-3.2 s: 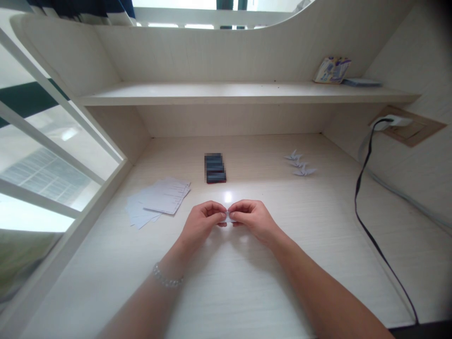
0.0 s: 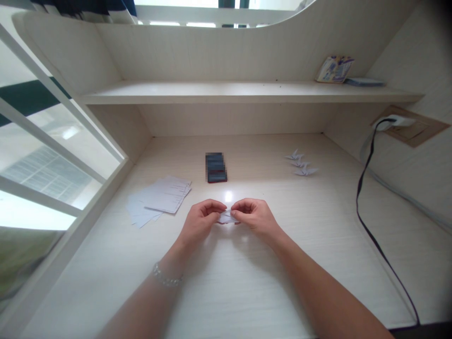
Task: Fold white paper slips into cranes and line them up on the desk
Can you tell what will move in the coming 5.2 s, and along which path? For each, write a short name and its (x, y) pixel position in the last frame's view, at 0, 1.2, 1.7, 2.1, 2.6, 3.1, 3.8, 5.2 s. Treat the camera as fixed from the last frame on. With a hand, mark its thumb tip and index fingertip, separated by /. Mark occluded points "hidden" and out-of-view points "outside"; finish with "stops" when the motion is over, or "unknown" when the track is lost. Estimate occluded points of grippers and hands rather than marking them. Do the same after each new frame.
partly folded white paper slip: (227, 218) (228, 216) (228, 215) (229, 215) (230, 215) (229, 217) (228, 218) (234, 206)
right hand: (232, 213)/(231, 213) (231, 212)/(229, 210) (232, 212)/(230, 206) (232, 213)/(230, 207) (234, 209)/(231, 207) (235, 219)/(232, 215) (236, 216)/(234, 212) (234, 204)/(229, 203)

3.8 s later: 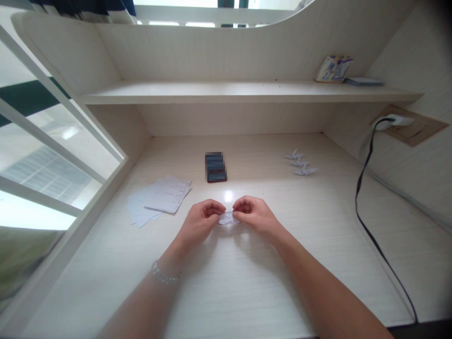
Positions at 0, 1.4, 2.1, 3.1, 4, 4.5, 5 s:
partly folded white paper slip: (227, 218) (234, 205) (228, 212) (229, 216) (229, 219) (229, 218) (226, 216)
left hand: (219, 217)/(225, 211) (225, 211)/(230, 203) (227, 212)/(228, 210) (228, 214)/(228, 214) (226, 216)/(228, 214) (227, 216)/(227, 213) (223, 210)/(225, 207)
right hand: (236, 216)/(234, 211) (234, 204)/(229, 203) (230, 212)/(229, 211) (230, 213)/(228, 212) (228, 215)/(227, 215) (229, 214)/(227, 214) (234, 214)/(228, 213)

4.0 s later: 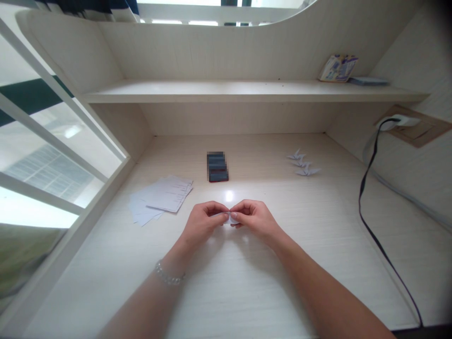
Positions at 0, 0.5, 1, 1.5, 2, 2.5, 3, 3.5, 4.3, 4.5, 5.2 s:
left hand: (229, 216)/(230, 214) (230, 215)/(230, 213) (226, 210)/(228, 207) (228, 211)/(226, 207) (230, 213)/(225, 206) (229, 213)/(224, 206) (229, 214)/(224, 207) stops
right hand: (230, 215)/(230, 215) (231, 214)/(229, 214) (236, 213)/(231, 213) (233, 213)/(231, 211) (233, 213)/(231, 215) (234, 213)/(231, 215) (234, 213)/(231, 215) (234, 212)/(229, 213) (233, 212)/(232, 216) (234, 212)/(233, 216) (239, 218)/(230, 219)

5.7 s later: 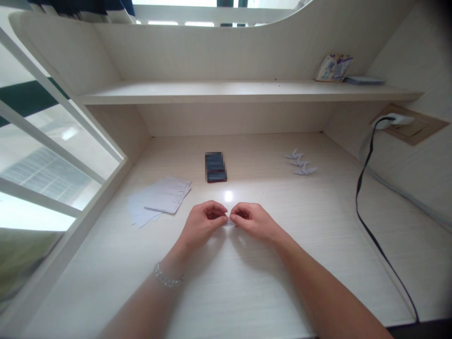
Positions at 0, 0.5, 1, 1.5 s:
partly folded white paper slip: (229, 220) (229, 217) (229, 219) (227, 206)
left hand: (227, 218)/(227, 214) (224, 217)/(226, 209) (225, 215)/(227, 210) (227, 210)/(221, 196)
right hand: (234, 218)/(232, 222) (236, 214)/(234, 219) (234, 215)/(231, 220) (233, 205)/(231, 211)

